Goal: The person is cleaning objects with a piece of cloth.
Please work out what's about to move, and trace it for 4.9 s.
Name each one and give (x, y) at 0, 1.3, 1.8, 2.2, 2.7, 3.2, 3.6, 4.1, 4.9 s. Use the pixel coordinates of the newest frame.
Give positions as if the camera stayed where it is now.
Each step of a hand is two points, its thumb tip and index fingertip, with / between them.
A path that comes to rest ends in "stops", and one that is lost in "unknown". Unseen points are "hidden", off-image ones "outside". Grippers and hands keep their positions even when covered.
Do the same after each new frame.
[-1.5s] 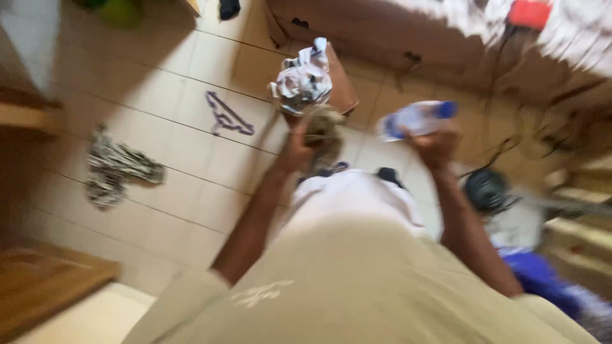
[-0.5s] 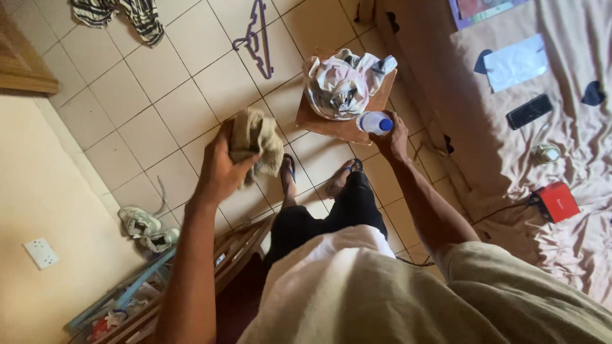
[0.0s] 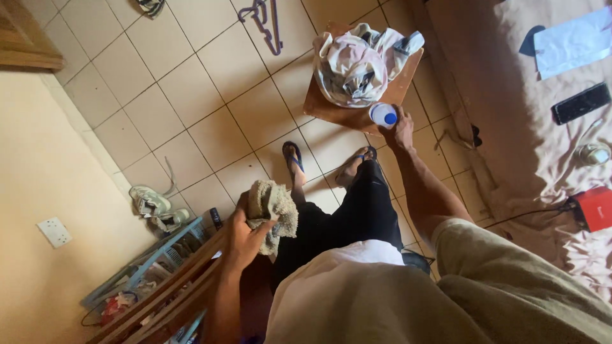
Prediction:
beige cleaning cloth: (273, 210) (412, 216) outside outside outside outside outside outside outside
clear plastic bottle with dark blue cap: (383, 115) hidden (370, 151) stops
left hand: (277, 220)/(265, 198) (424, 248)/(434, 204) outside outside outside outside outside outside outside
right hand: (379, 127)/(392, 106) (408, 288)/(441, 256) outside outside outside outside outside outside outside

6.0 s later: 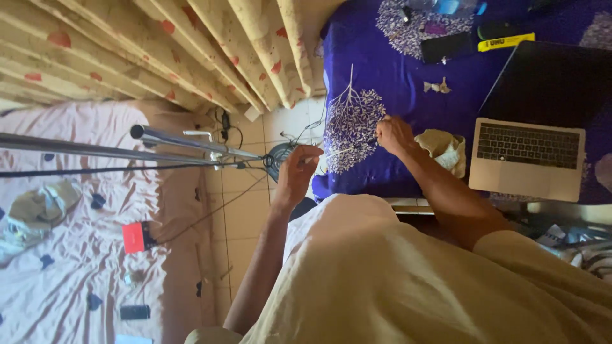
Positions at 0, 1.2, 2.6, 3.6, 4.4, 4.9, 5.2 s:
small brownish clip-like piece: (374, 141) (377, 123) (379, 91) (263, 298) (226, 325) (165, 314) (142, 303)
left hand: (316, 158)/(317, 152) (359, 136)/(358, 128) (355, 132)/(352, 133) outside outside outside outside
right hand: (379, 132)/(380, 134) (377, 119)/(383, 116) (387, 77)/(388, 75) outside outside outside outside

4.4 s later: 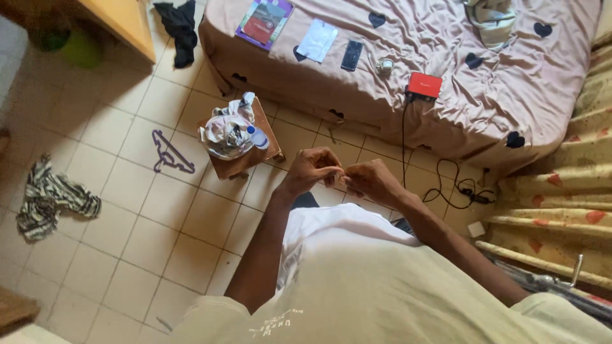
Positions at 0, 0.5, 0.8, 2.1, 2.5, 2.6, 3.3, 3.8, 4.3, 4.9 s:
small brownish clip-like piece: (342, 176) (378, 121) (393, 98) (351, 76) (349, 65) (351, 71) (351, 71) hidden hidden hidden
left hand: (341, 170)/(337, 169) (282, 174)/(279, 176) (248, 174)/(249, 177) unknown
right hand: (342, 177)/(346, 183) (375, 109)/(370, 116) (387, 70)/(380, 78) (344, 43)/(341, 47) (345, 30)/(342, 37) (343, 34)/(341, 41) (360, 57)/(360, 58) outside (449, 107)/(441, 105) outside/(429, 331)

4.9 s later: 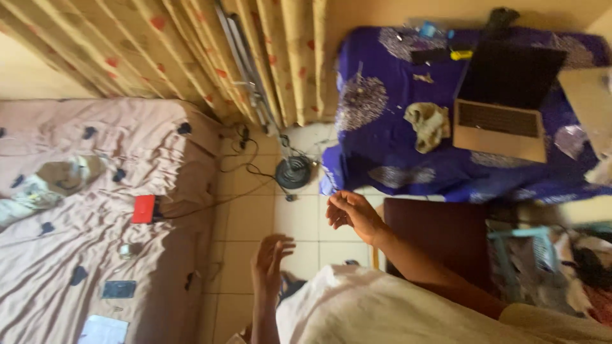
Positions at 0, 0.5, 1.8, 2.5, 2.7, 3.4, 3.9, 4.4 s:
crumpled paper scrap: (424, 77) (424, 77) (424, 77) (430, 71) (428, 74) (370, 79) (341, 110) (369, 106)
left hand: (281, 242)/(286, 238) (365, 173)/(368, 171) (333, 86)/(338, 88) (362, 70)/(366, 72) (361, 69)/(364, 71) (361, 76)/(369, 83) (335, 99)/(340, 99) (362, 89)/(363, 82)
right hand: (335, 196)/(331, 206) (420, 184)/(413, 188) (397, 82)/(395, 85) (431, 68)/(430, 65) (428, 70)/(427, 68) (366, 68)/(371, 65) (358, 66)/(360, 68) (447, 23)/(453, 19)

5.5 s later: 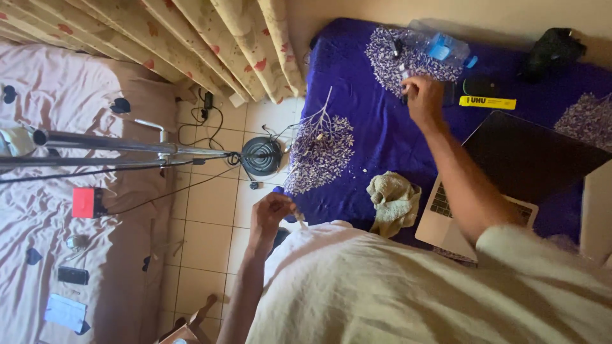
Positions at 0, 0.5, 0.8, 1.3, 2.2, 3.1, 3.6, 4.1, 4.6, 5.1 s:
crumpled paper scrap: (299, 219) (273, 224) (196, 258) (146, 329) outside outside outside outside outside outside
purple lighter: (404, 76) (305, 164) (190, 243) (141, 300) outside outside (94, 335) (90, 330) (88, 324) (88, 324)
left hand: (291, 205)/(290, 202) (263, 212)/(261, 210) (183, 253)/(181, 248) (125, 332)/(128, 328) outside outside outside outside outside outside
right hand: (407, 86)/(404, 84) (300, 179)/(312, 159) (183, 267)/(188, 253) (136, 326)/(135, 314) outside outside outside outside outside outside

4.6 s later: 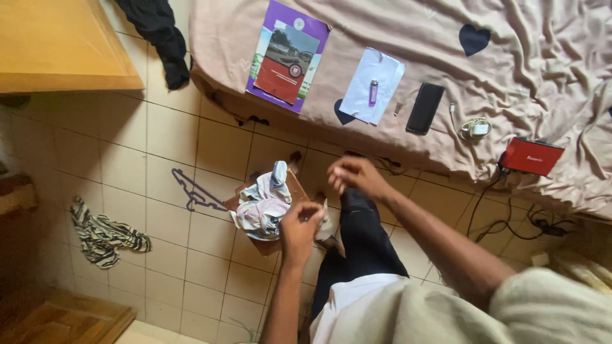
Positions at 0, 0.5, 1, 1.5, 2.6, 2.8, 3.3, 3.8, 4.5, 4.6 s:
crumpled paper scrap: (324, 224) (335, 144) (352, 88) (352, 88) (352, 88) hidden hidden hidden hidden hidden
left hand: (321, 214)/(319, 211) (311, 214)/(310, 207) (282, 300)/(283, 294) (281, 310)/(281, 302) outside outside outside outside outside outside
right hand: (338, 169)/(332, 171) (338, 138)/(337, 139) (358, 115)/(368, 109) (386, 195)/(384, 192) outside outside outside outside outside outside

